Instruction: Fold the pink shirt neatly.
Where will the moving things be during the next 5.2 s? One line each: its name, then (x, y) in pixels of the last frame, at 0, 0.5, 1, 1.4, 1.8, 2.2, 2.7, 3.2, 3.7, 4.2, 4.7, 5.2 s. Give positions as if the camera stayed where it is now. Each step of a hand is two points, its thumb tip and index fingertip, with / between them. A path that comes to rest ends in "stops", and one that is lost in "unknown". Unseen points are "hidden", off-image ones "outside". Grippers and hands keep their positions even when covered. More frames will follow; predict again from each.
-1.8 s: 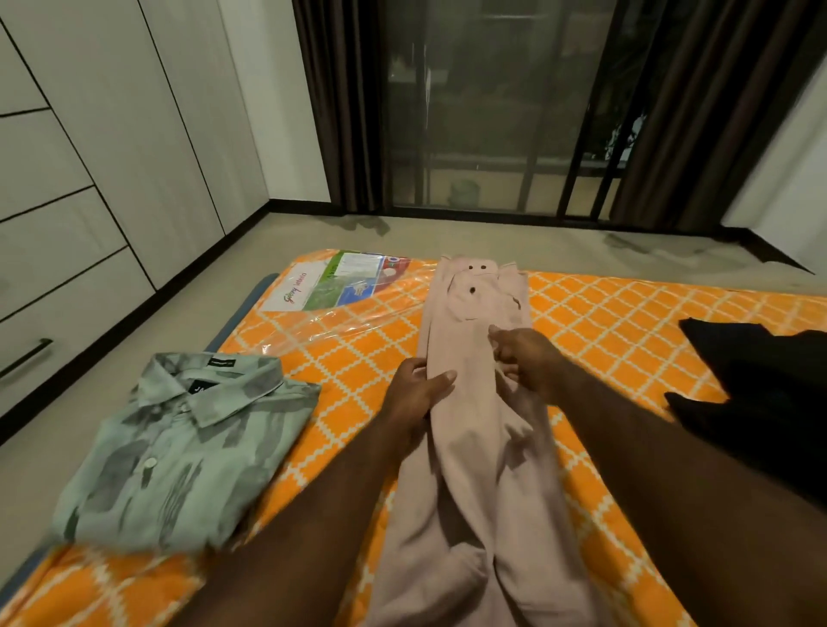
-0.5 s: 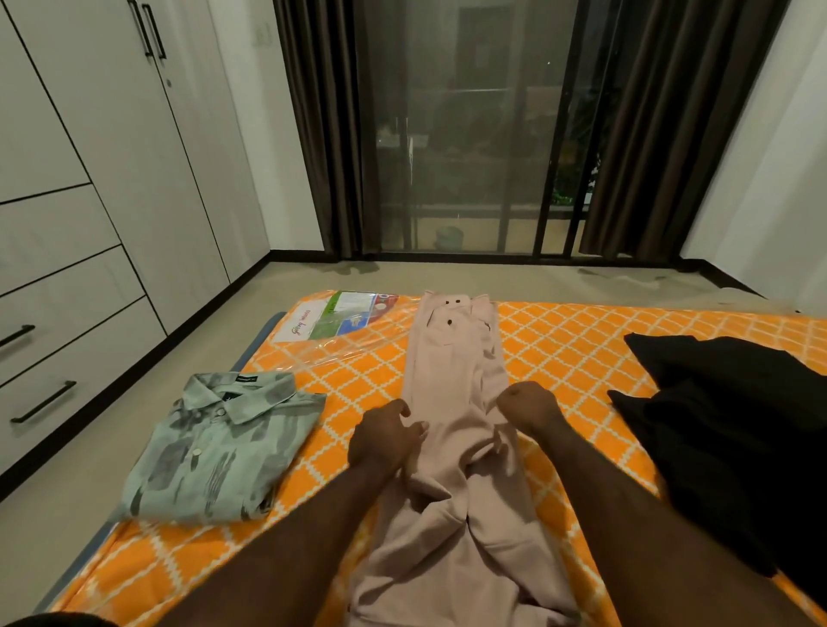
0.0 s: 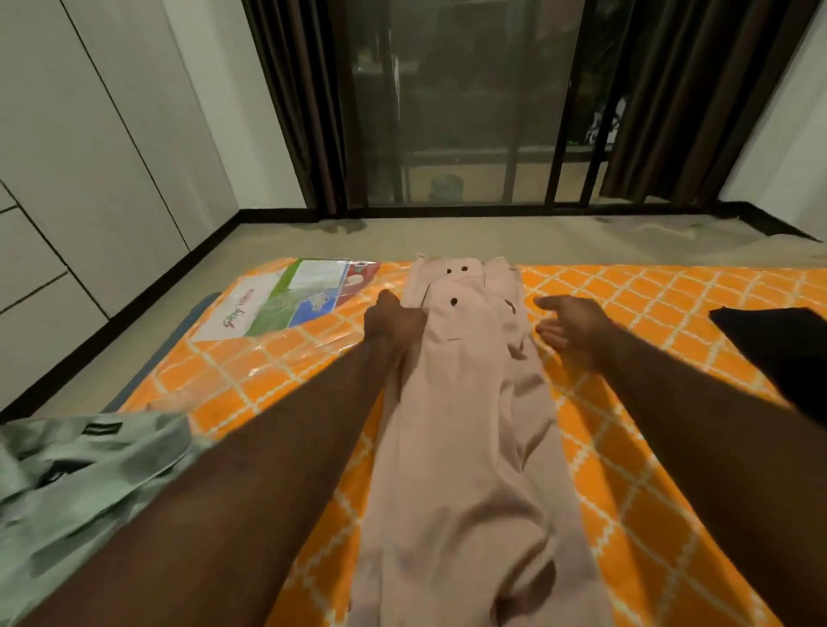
pink button-up shirt: (465, 452) (464, 427) (470, 471) (468, 492) (468, 609) outside outside outside outside outside outside outside
left hand: (427, 307)/(400, 306) (423, 292)/(409, 259) (413, 379)/(429, 356) (415, 444)/(434, 391) (390, 569)/(417, 498) outside outside outside outside outside outside outside
right hand: (531, 301)/(537, 312) (499, 288)/(493, 266) (575, 383)/(523, 375) (493, 421)/(484, 381) (481, 464)/(471, 414) outside/(461, 600) outside outside/(575, 620) outside outside outside outside

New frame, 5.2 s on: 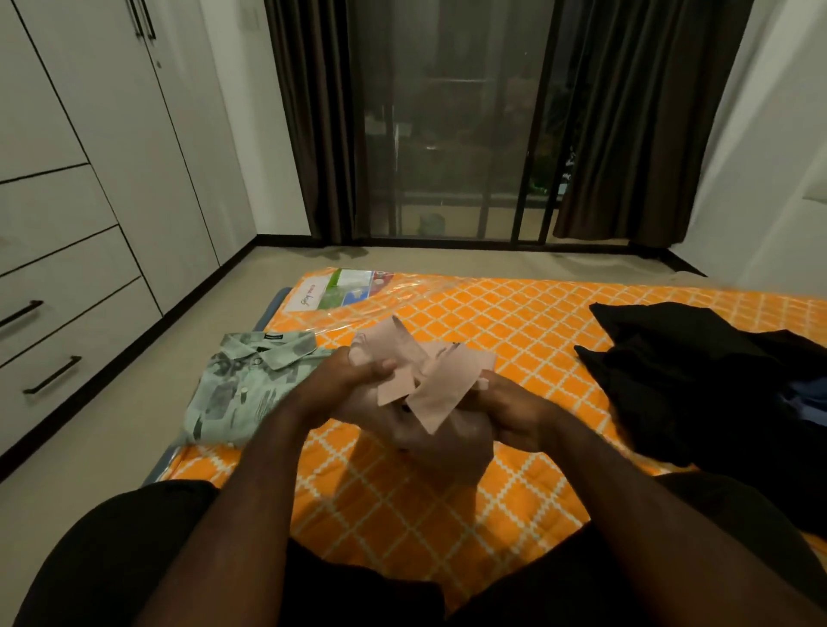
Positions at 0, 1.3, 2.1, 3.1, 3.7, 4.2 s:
pink button-up shirt: (426, 398) (429, 421) (437, 420) (269, 392) (258, 394) (253, 399)
left hand: (395, 365)/(396, 358) (413, 365)/(407, 350) (416, 359)/(406, 373) (231, 356)/(220, 363) (214, 358)/(213, 367) (296, 311)/(277, 298)
right hand: (450, 389)/(429, 376) (460, 379)/(470, 391) (459, 366)/(457, 384) (292, 373)/(303, 371) (285, 366)/(297, 365) (349, 381)/(365, 330)

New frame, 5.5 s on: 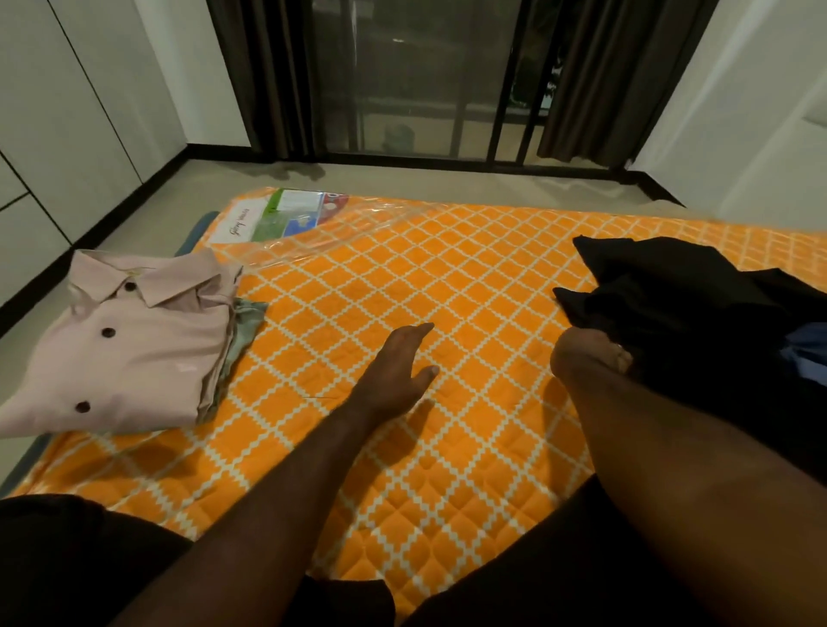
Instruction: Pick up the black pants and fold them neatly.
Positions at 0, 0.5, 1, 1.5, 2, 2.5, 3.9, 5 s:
black pants: (672, 356) (636, 340) (574, 338) (489, 320) (477, 333) (475, 324) (462, 337) (453, 329)
left hand: (438, 366)/(431, 322) (476, 381)/(450, 327) (423, 347)/(410, 324) (296, 326)/(285, 305) (418, 360)/(430, 311) (424, 364)/(430, 361) (434, 369)/(434, 333) (446, 352)/(431, 336)
right hand: (574, 351)/(580, 343) (484, 324)/(486, 325) (407, 305)/(412, 293) (488, 325)/(511, 297) (519, 338)/(517, 335) (481, 342)/(489, 334) (479, 368)/(480, 354) (459, 357)/(458, 351)

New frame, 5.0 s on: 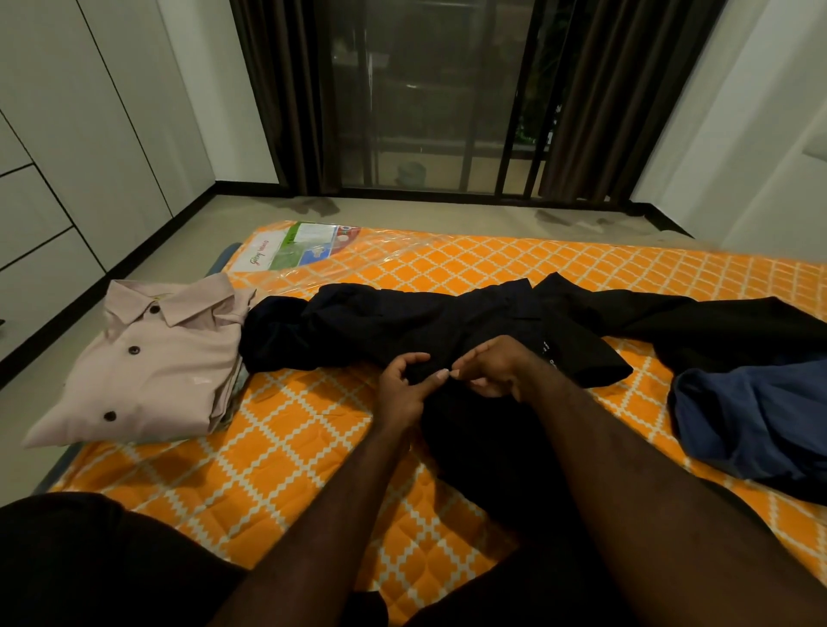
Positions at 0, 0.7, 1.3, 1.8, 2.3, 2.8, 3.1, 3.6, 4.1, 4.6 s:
black pants: (446, 349) (457, 379) (428, 376) (412, 373) (419, 374) (395, 380) (394, 377) (394, 384) stops
left hand: (445, 373)/(431, 358) (412, 349)/(400, 340) (392, 302)/(386, 283) (398, 316)/(381, 323) (397, 355)/(397, 355) (368, 351)/(371, 347) (369, 333)/(375, 334) (377, 332)/(379, 331) (390, 349)/(383, 341) (372, 341)/(373, 345)
right hand: (457, 377)/(456, 372) (512, 353)/(523, 351) (481, 342)/(489, 347) (433, 337)/(431, 337) (483, 329)/(484, 305) (434, 338)/(410, 323) (411, 337)/(393, 333) (396, 348)/(383, 343) (408, 344)/(383, 295) (393, 338)/(382, 332)

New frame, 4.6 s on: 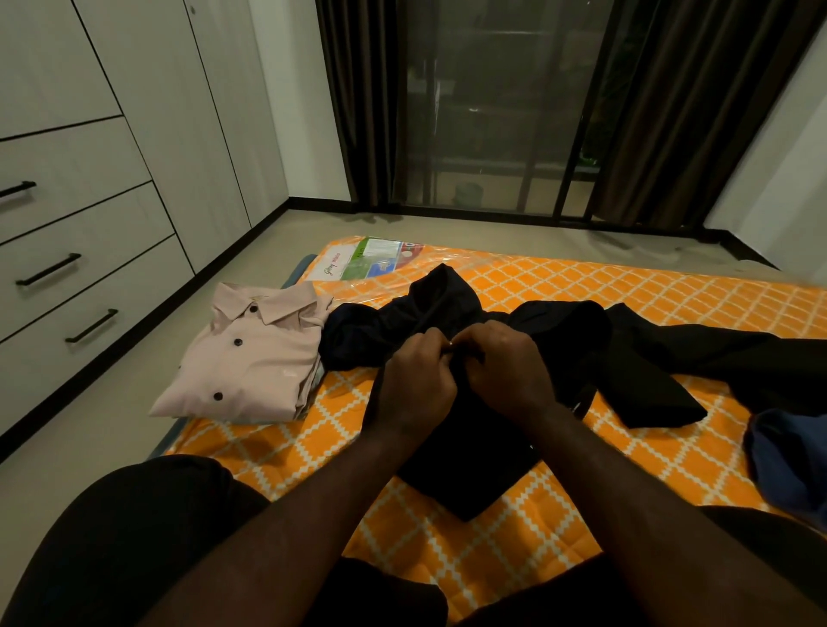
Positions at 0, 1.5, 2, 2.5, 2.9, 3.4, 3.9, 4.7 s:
black pants: (468, 394) (464, 375) (462, 379) (462, 379) (465, 367) (459, 362) (457, 372) (476, 172)
left hand: (445, 351)/(445, 355) (494, 422)/(451, 381) (464, 544)/(492, 466) (441, 480)/(449, 478) (424, 432)/(448, 437) (426, 346)/(435, 328) (420, 334)/(429, 331) outside
right hand: (463, 350)/(454, 343) (514, 364)/(482, 351) (534, 387)/(567, 383) (563, 377)/(581, 379) (563, 356)/(575, 365) (519, 348)/(505, 307) (498, 362)/(479, 327) (565, 45)/outside

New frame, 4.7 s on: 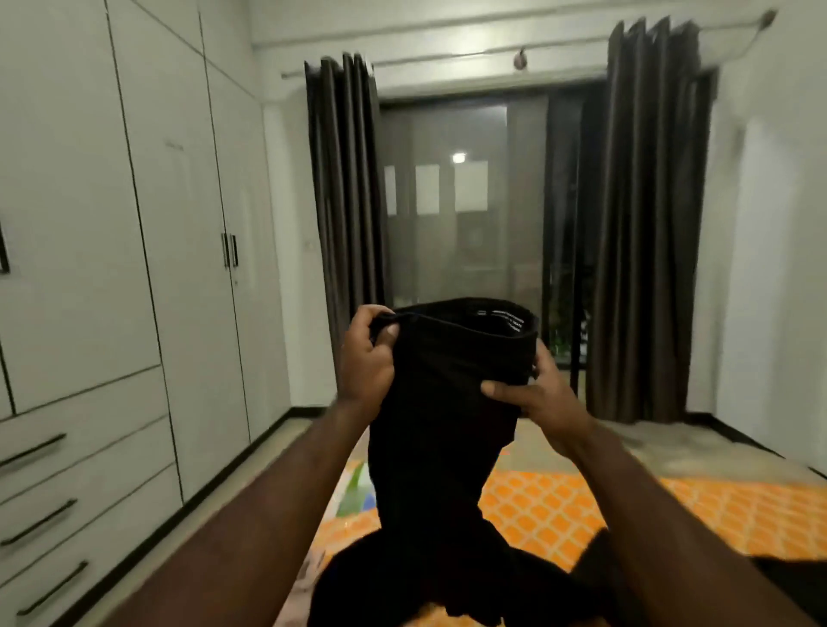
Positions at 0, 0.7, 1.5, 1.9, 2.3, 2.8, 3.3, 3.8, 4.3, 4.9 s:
black pants: (437, 472) (437, 249) (464, 241) (481, 307) (492, 364) (461, 418) (416, 439) (428, 420) (445, 450) (452, 467)
left hand: (395, 326)/(395, 320) (346, 55)/(349, 35) (400, 122)/(399, 137) (409, 150)/(419, 165) (417, 161)/(419, 168) (364, 222)/(366, 251) (384, 266)/(405, 289) (407, 267)/(414, 284) (433, 317)/(418, 309) (436, 342)/(429, 320)
right hand: (481, 392)/(504, 336) (453, 66)/(473, 28) outside (526, 102)/(515, 121) unknown

